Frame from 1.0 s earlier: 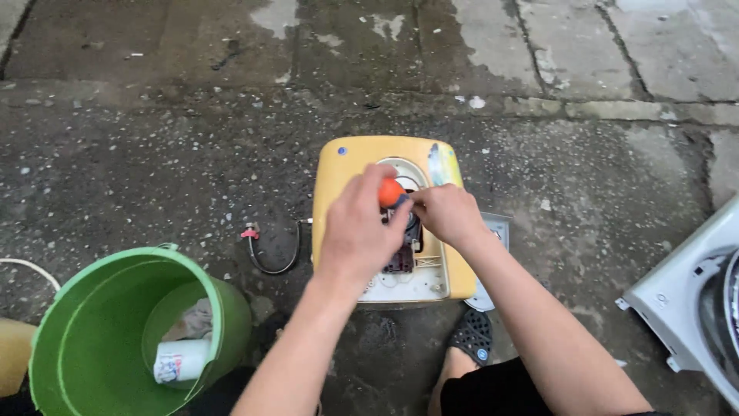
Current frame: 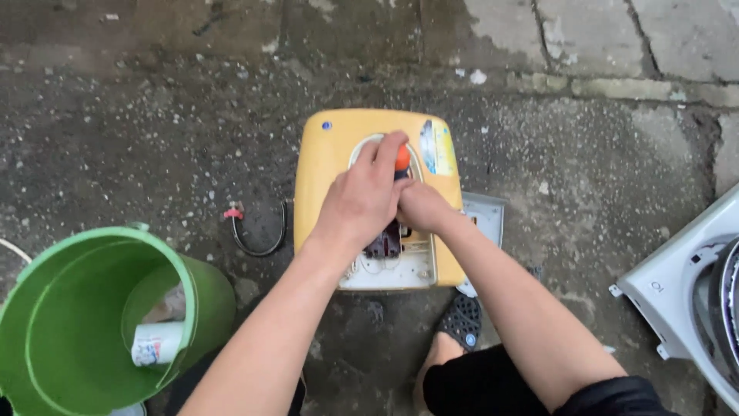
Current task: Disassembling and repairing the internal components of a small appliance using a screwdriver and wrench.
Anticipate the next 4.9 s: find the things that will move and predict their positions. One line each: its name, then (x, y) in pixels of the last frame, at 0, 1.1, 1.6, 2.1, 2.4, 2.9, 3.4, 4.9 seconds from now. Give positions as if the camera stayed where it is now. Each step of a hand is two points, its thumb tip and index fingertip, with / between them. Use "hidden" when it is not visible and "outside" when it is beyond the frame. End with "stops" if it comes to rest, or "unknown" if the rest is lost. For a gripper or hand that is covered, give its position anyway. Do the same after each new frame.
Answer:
left hand: (408, 181)/(403, 137) (410, 181)/(405, 142) (398, 173)/(390, 134) (399, 174)/(391, 136) (399, 175)/(392, 139) (400, 176)/(395, 141) (395, 172)/(387, 139) (415, 180)/(401, 146)
right hand: (393, 213)/(400, 206) (398, 213)/(403, 206) (400, 221)/(388, 220) (394, 220)/(386, 221) (398, 219)/(394, 221) (393, 210)/(391, 208) (389, 208)/(392, 208) (394, 202)/(389, 194)

